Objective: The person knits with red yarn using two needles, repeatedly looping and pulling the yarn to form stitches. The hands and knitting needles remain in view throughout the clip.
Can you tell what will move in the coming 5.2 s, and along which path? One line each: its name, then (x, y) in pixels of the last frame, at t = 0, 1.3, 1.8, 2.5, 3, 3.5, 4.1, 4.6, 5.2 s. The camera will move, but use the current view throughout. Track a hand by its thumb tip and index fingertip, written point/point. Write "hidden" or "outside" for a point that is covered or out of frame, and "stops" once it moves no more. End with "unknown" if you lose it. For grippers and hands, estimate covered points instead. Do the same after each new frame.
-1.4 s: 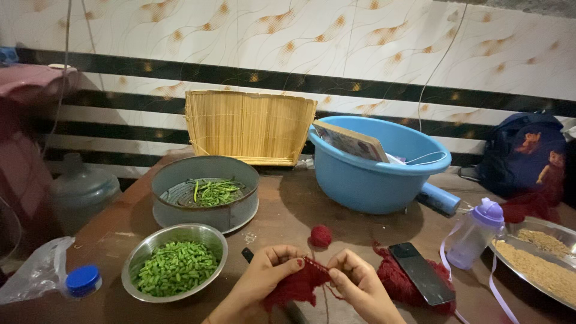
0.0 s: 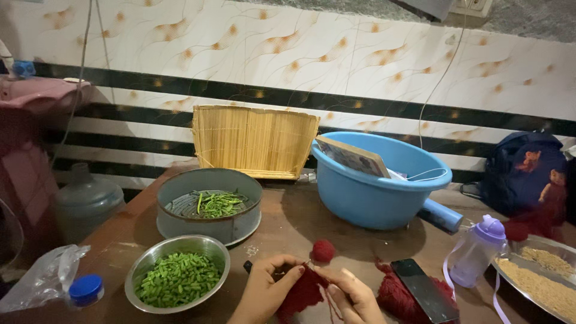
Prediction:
red knitted piece: (303, 292) (300, 299) (318, 314) (316, 314) (307, 301) (307, 299) (310, 296) (305, 296) (304, 299)
thin metal knitting needle: (331, 282) (329, 281) hidden hidden (331, 310) (334, 286) (341, 281) (335, 285) (337, 286)
left hand: (301, 271)/(305, 269) (305, 279)/(300, 276) (321, 303)/(311, 297) (321, 298)/(302, 278) (309, 280)/(306, 262) (307, 279)/(306, 275) (306, 279)/(315, 270) (303, 275)/(308, 270) (306, 278)/(310, 276)
right hand: (332, 287)/(320, 272) (331, 287)/(325, 286) (315, 269)/(316, 275) (304, 280)/(310, 283) (325, 279)/(324, 286) (334, 284)/(339, 289) (335, 282)/(325, 263) (332, 287)/(322, 275) (329, 287)/(323, 275)

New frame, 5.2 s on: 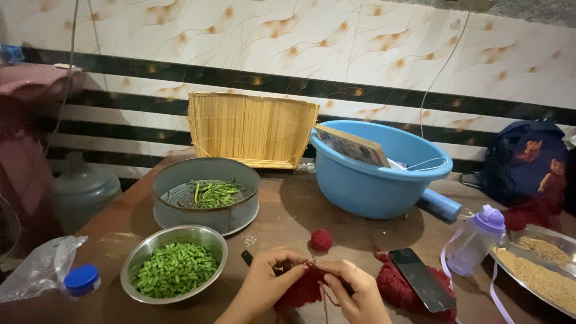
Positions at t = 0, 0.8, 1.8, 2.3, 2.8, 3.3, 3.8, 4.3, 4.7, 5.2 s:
red knitted piece: (302, 289) (313, 307) (305, 279) (301, 280) (302, 287) (303, 284) (302, 279) (302, 278) (305, 283) (305, 282)
thin metal knitting needle: (288, 271) hidden (261, 281) (270, 276) (277, 272) (285, 267) (282, 263) (278, 265) (262, 283) (281, 267)
thin metal knitting needle: (335, 276) (333, 287) (328, 267) (327, 267) (329, 268) (332, 269) (331, 268) (331, 269) (362, 282) (355, 289)
left hand: (304, 268)/(308, 266) (317, 291)/(313, 286) (299, 263)/(294, 243) (297, 259)/(302, 261) (303, 265)/(309, 265) (302, 264)/(308, 261) (298, 258)/(300, 255) (294, 257)/(299, 255) (299, 262)/(305, 257) (300, 262)/(303, 258)
right hand: (328, 277)/(321, 265) (330, 266)/(332, 267) (321, 266)/(321, 272) (324, 270)/(325, 269) (321, 272)/(315, 253) (323, 270)/(314, 255) (323, 271)/(313, 258) (326, 272)/(314, 256) (337, 274)/(328, 269) (331, 272)/(324, 259)

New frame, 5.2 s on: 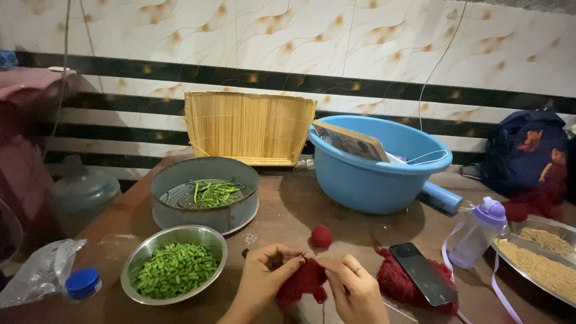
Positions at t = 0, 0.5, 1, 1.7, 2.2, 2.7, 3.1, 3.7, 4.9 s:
red knitted piece: (303, 281) (302, 278) (303, 283) (303, 284) (302, 291) (304, 306) (299, 309) (304, 279) (307, 280)
thin metal knitting needle: (279, 266) (277, 263) (279, 265) (280, 266) (287, 269) (297, 284) (281, 282) (259, 280) (288, 266)
thin metal knitting needle: (353, 286) (345, 283) (361, 287) (361, 287) (350, 292) (338, 304) (326, 310) (325, 265) (335, 269)
left hand: (298, 261)/(301, 256) (292, 257)/(299, 259) (296, 261)/(302, 259) (297, 262)/(303, 258) (303, 269)/(305, 267) (313, 289)/(310, 278) (311, 287)/(299, 268) (297, 264)/(294, 251) (300, 268)/(308, 256)
right hand: (329, 270)/(322, 258) (330, 271)/(322, 257) (331, 274)/(323, 262) (333, 274)/(325, 262) (324, 274)/(320, 261) (333, 264)/(331, 255) (303, 269)/(301, 260) (325, 268)/(321, 266) (326, 274)/(318, 259)

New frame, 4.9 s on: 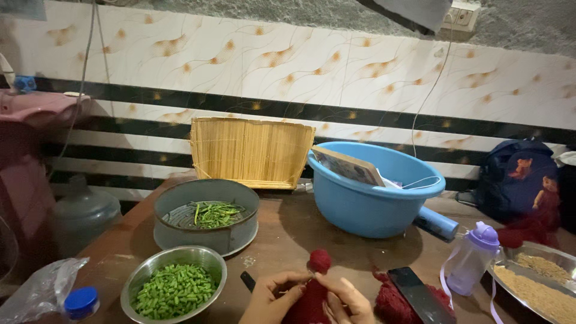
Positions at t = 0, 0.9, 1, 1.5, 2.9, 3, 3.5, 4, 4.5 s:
red knitted piece: (309, 303) (303, 306) (304, 308) (304, 315) (302, 312) (304, 311) (306, 300) (305, 303) (305, 311)
thin metal knitting needle: (290, 288) (283, 287) (284, 288) (285, 292) (285, 291) (285, 290) (260, 308) hidden hidden
thin metal knitting needle: (337, 293) (333, 297) (333, 298) (331, 300) (321, 286) (322, 295) (354, 308) (352, 309) (330, 299)
left hand: (302, 290)/(309, 279) (298, 285)/(302, 281) (298, 286)/(302, 282) (303, 294)/(305, 291) (304, 295)/(298, 275) (302, 293)/(298, 273) (296, 284)/(295, 273) (296, 287)/(300, 282) (300, 291)/(305, 288)
right hand: (328, 297)/(320, 281) (330, 300)/(318, 285) (330, 299)/(318, 284) (326, 302)/(324, 289) (330, 289)/(331, 293) (321, 293)/(319, 297) (330, 294)/(335, 293) (332, 297)/(335, 299) (325, 304)/(326, 299)

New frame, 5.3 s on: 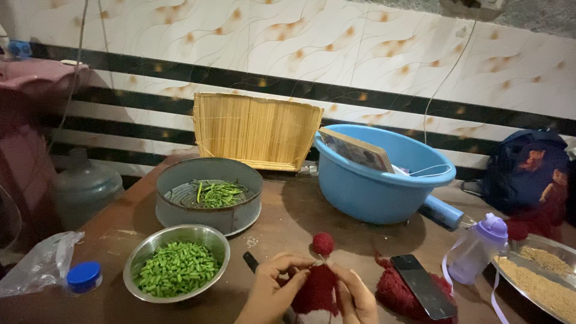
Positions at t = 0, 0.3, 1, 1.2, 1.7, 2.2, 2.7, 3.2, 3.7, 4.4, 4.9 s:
red knitted piece: (317, 290) (307, 290) (306, 296) (309, 296) (307, 292) (307, 299) (309, 300) (305, 311) (301, 317) (307, 286) (304, 295)
thin metal knitting needle: (293, 272) (286, 270) (286, 271) (286, 271) (286, 272) (287, 277) (290, 282) (295, 286) (283, 285) (265, 283) (285, 279)
thin metal knitting needle: (340, 281) (331, 283) (334, 287) (338, 286) (333, 284) (335, 291) (332, 291) (329, 303) (325, 320) (333, 278) (334, 284)
left hand: (305, 275)/(312, 266) (301, 270)/(304, 263) (303, 277)/(306, 275) (305, 279)/(302, 272) (302, 271)/(306, 270) (304, 279)/(306, 278) (307, 289)/(304, 280) (312, 290)/(304, 286) (310, 300)/(312, 286) (299, 271)/(298, 260) (300, 274)/(304, 273)
right hand: (340, 284)/(330, 267) (331, 287)/(320, 270) (335, 289)/(327, 275) (338, 289)/(331, 269) (338, 292)/(328, 275) (335, 293)/(325, 280) (330, 295)/(324, 284) (340, 275)/(341, 274) (300, 273)/(300, 267) (334, 277)/(335, 284) (334, 285)/(336, 289)

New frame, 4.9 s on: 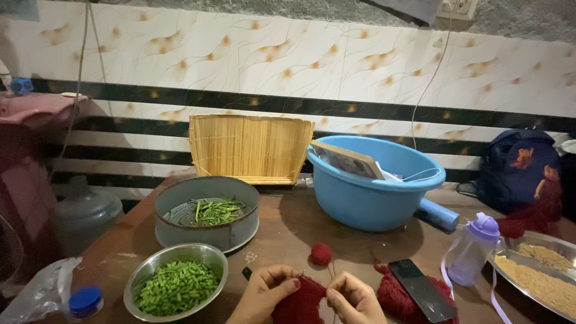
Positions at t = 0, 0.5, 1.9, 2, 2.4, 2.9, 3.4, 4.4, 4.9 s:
red knitted piece: (301, 303) (312, 297) (304, 302) (304, 303) (303, 309) (299, 305) (303, 320) (305, 296) (305, 304)
thin metal knitting needle: (281, 288) (289, 281) (279, 285) (280, 286) (281, 288) (277, 285) (270, 290) (256, 301) (285, 283)
thin metal knitting needle: (329, 291) (335, 286) (328, 294) (329, 294) (326, 297) (325, 284) (333, 289) (351, 299) (333, 287)
left hand: (295, 282)/(299, 281) (299, 284)/(309, 274) (297, 283)/(299, 281) (298, 285)/(299, 285) (304, 289)/(299, 290) (297, 287)/(291, 281) (303, 310)/(300, 270) (292, 279)/(291, 275) (296, 285)/(302, 281)
right hand: (329, 291)/(332, 296) (336, 290)/(323, 270) (334, 298)/(317, 282) (329, 299)/(315, 283) (323, 300)/(320, 286) (328, 287)/(326, 277) (288, 278)/(291, 274) (325, 284)/(329, 284) (326, 297)/(316, 271)

